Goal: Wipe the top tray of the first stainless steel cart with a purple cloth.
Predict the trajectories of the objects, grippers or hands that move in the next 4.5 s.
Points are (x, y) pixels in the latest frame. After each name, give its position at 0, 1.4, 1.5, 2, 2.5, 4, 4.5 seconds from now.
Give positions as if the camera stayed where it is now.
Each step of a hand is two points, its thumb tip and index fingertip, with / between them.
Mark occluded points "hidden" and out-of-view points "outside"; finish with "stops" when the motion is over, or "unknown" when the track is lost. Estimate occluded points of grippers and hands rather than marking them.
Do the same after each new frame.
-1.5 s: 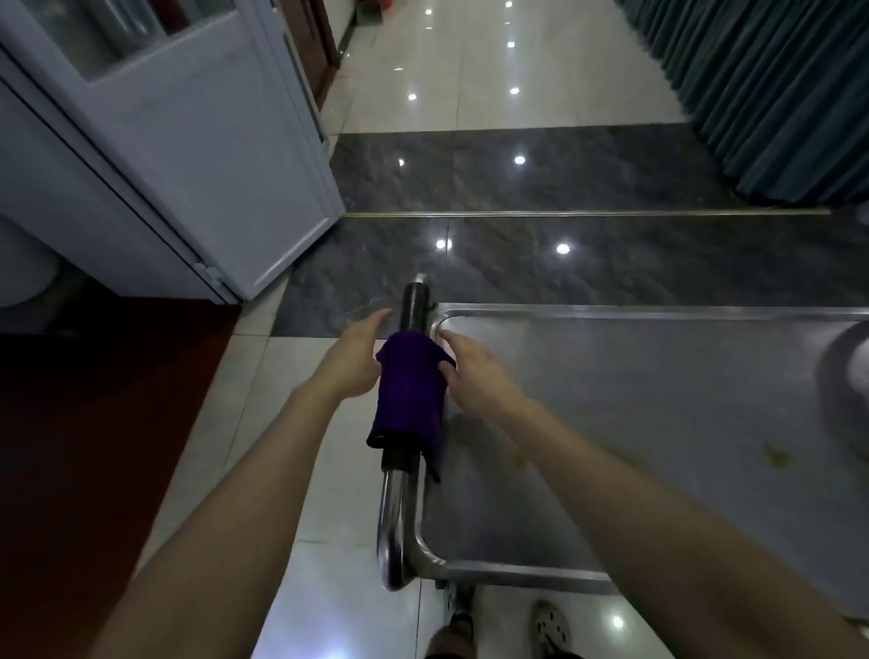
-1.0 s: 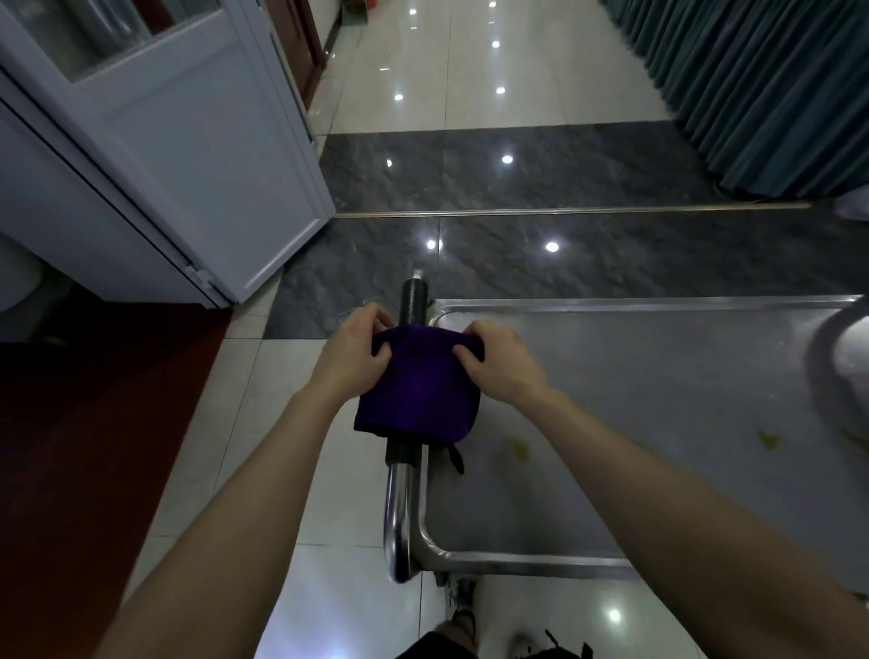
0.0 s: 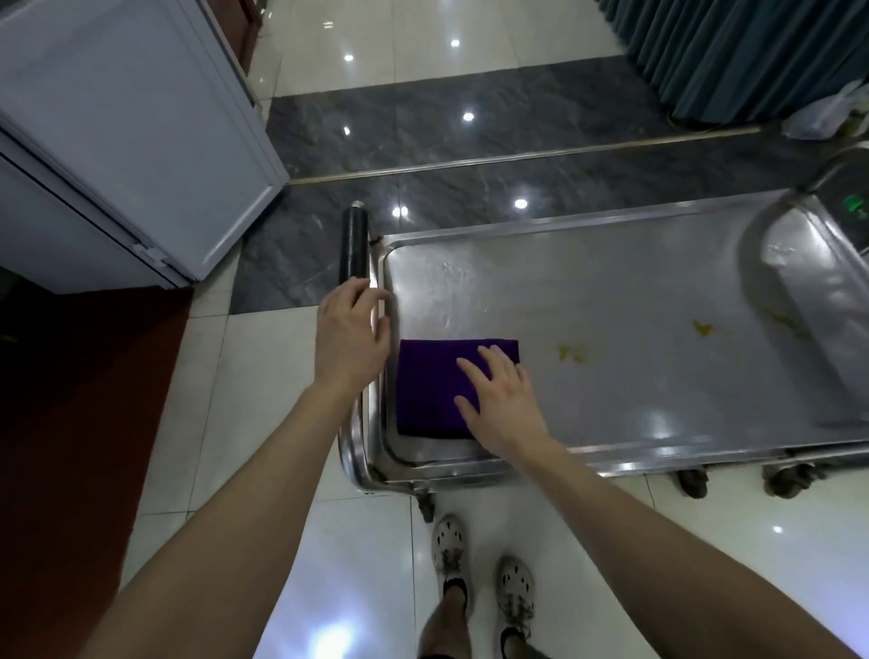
purple cloth: (455, 387) (433, 326) (439, 374) (442, 383) (419, 264) (540, 265) (526, 302)
left hand: (383, 319)/(384, 295) (364, 260)/(347, 225) (366, 256)/(348, 233) (365, 298)/(345, 257) (364, 287)/(340, 242) (474, 374)/(445, 297) (470, 366)/(442, 290)
right hand: (459, 397)/(463, 357) (399, 343)/(410, 308) (403, 396)/(412, 355) (404, 404)/(413, 360) (384, 278)/(395, 250) (499, 274)/(511, 242) (491, 324)/(495, 291)

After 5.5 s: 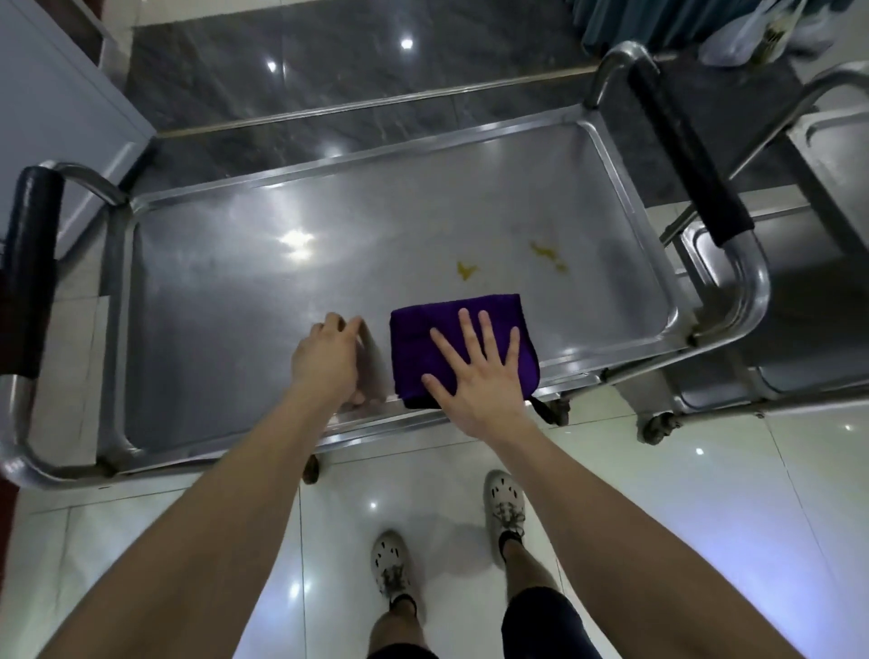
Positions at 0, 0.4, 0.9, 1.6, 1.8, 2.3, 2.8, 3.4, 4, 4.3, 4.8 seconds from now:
purple cloth: (462, 351) (576, 332) (574, 252) (550, 212) (479, 249) (497, 251) (446, 200) (580, 169) (564, 213) (483, 264) (610, 272)
left hand: (369, 398)/(357, 322) (460, 388)/(404, 307) (473, 382)/(408, 294) (481, 382)/(400, 298) (480, 382)/(404, 297) (390, 316)/(345, 230) (403, 310)/(338, 229) (414, 306)/(351, 223) (416, 307)/(351, 226) (415, 311)/(350, 227) (425, 325)/(378, 283)
right hand: (429, 374)/(442, 326) (531, 347)/(554, 305) (524, 264)/(548, 226) (495, 220)/(513, 189) (434, 284)/(436, 242) (454, 274)/(470, 231) (387, 209)/(411, 177) (536, 165)/(563, 148) (537, 217)/(550, 191) (437, 288)/(454, 251) (575, 282)/(598, 253)

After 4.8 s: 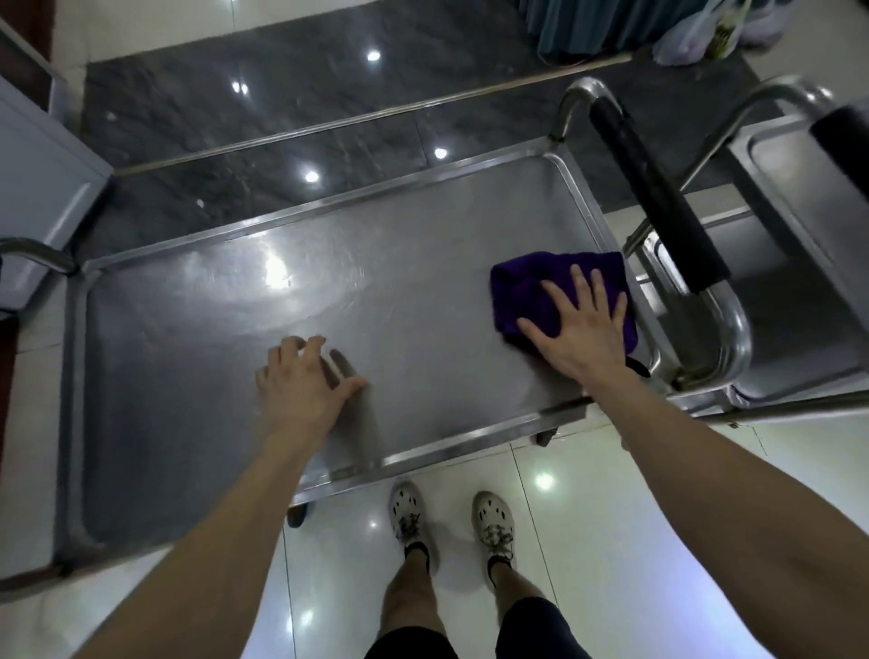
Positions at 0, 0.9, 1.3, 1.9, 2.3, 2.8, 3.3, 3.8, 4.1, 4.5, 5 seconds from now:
purple cloth: (561, 303) (582, 325) (443, 411) (331, 443) (334, 438) (287, 254) (288, 326) (265, 453) (239, 456) (202, 313) (116, 337)
left hand: (371, 377)/(320, 335) (401, 462)/(342, 374) (386, 476)/(337, 380) (265, 515)/(236, 407) (222, 453)/(195, 352) (235, 436)/(196, 336) (233, 437)/(194, 338) (110, 438)/(119, 390) outside outside outside
right hand: (525, 318)/(549, 283) (552, 340)/(561, 307) (405, 456)/(411, 407) (277, 488)/(294, 426) (286, 478)/(300, 421) (239, 280)/(257, 242) (256, 367)/(253, 331) (218, 494)/(232, 433) (183, 509)/(204, 433) (143, 345)/(177, 293) (59, 385)/(80, 341)

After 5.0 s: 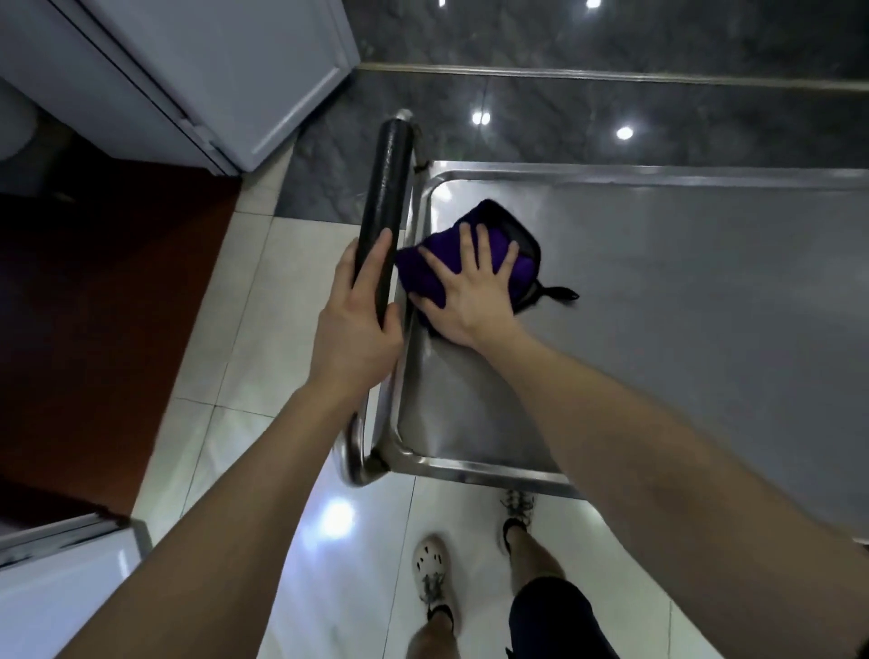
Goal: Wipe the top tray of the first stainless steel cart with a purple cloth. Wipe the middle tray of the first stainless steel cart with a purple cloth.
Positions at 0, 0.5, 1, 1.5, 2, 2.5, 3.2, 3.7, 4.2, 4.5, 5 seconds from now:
purple cloth: (470, 264) (499, 447) (490, 472) outside (519, 616) (513, 459) (518, 431) (468, 358) (468, 377) (536, 381) (481, 374)
left hand: (397, 303)/(383, 228) (415, 325)/(416, 285) (434, 461)/(427, 467) (562, 653)/(544, 625) (477, 613)/(471, 599) (486, 430)/(484, 417) (405, 420)/(400, 424) (407, 399)/(403, 420) (405, 396)/(405, 409) (408, 394)/(404, 419) (403, 396)/(400, 408)
right hand: (413, 295)/(428, 253) (432, 485)/(455, 422) (522, 432)/(519, 403) (590, 657)/(597, 569) (561, 597)/(560, 594) (546, 458)/(555, 448) (480, 436)/(495, 395) (431, 364)/(446, 330) (435, 385)/(446, 352) (495, 379)/(515, 347) (448, 380)/(459, 348)

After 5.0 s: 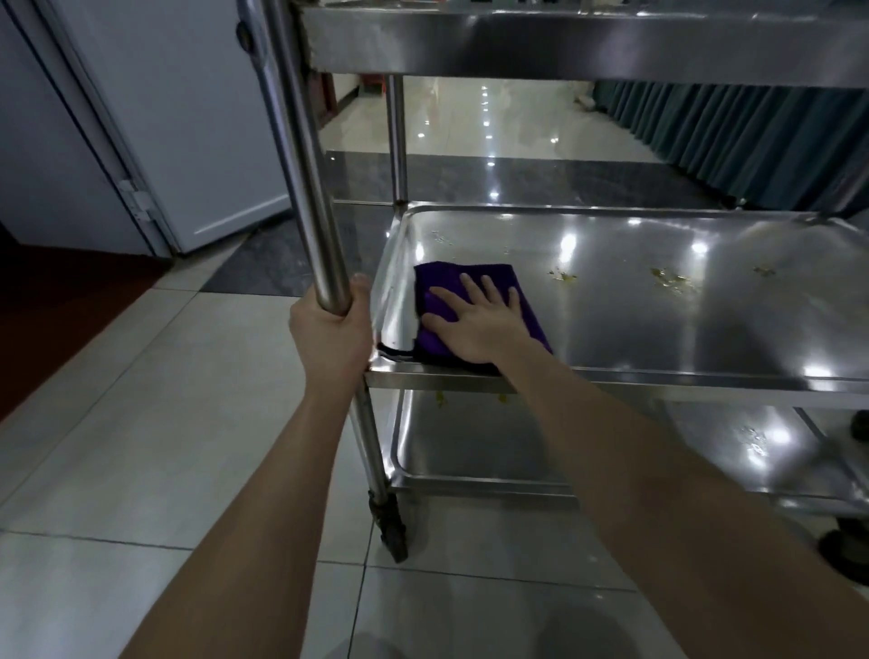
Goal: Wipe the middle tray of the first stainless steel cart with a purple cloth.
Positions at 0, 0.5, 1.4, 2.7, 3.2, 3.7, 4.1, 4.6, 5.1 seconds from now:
purple cloth: (474, 312) (640, 331) (600, 314) (842, 331) outside outside (745, 318) (846, 322) (740, 313)
left hand: (354, 276)/(347, 319) (503, 318)/(473, 305) (498, 304)/(454, 281) (702, 321)/(634, 286) (706, 319)/(635, 286) (697, 320)/(627, 286) (691, 316)/(626, 284) (709, 312)/(643, 276) (559, 312)/(522, 290)
right hand: (425, 315)/(437, 286) (585, 325)/(594, 295) (560, 315)/(558, 286) (776, 315)/(781, 291) (839, 313)/(842, 291) (844, 316)/(833, 291) (699, 321)/(687, 289) (785, 311)/(781, 285) (696, 313)/(683, 284)

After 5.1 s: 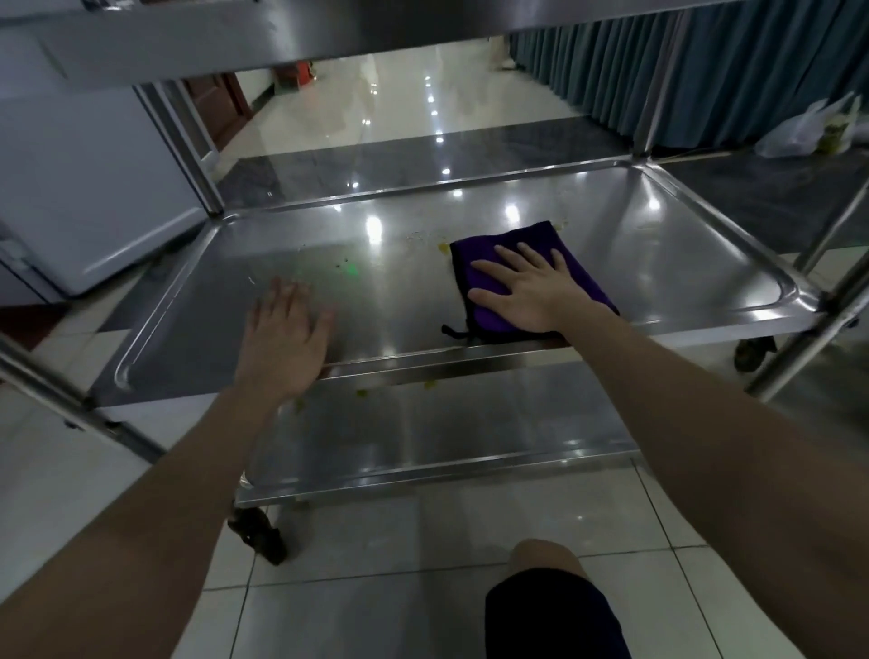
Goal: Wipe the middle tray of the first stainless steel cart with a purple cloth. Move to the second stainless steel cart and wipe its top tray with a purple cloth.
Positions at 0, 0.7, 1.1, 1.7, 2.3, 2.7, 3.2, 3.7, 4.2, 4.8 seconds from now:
purple cloth: (524, 280) (408, 291) (373, 284) (336, 347) (344, 361) (249, 361) outside outside outside outside
left hand: (322, 314)/(312, 293) (278, 297)/(261, 272) (243, 314)/(226, 283) (230, 310)/(234, 308) (232, 320)/(239, 324) (64, 391)/(101, 370) outside outside outside outside
right hand: (473, 290)/(478, 258) (360, 306)/(367, 273) (313, 297)/(327, 267) (287, 414)/(283, 329) (342, 390)/(304, 349) (256, 377)/(219, 318) unknown

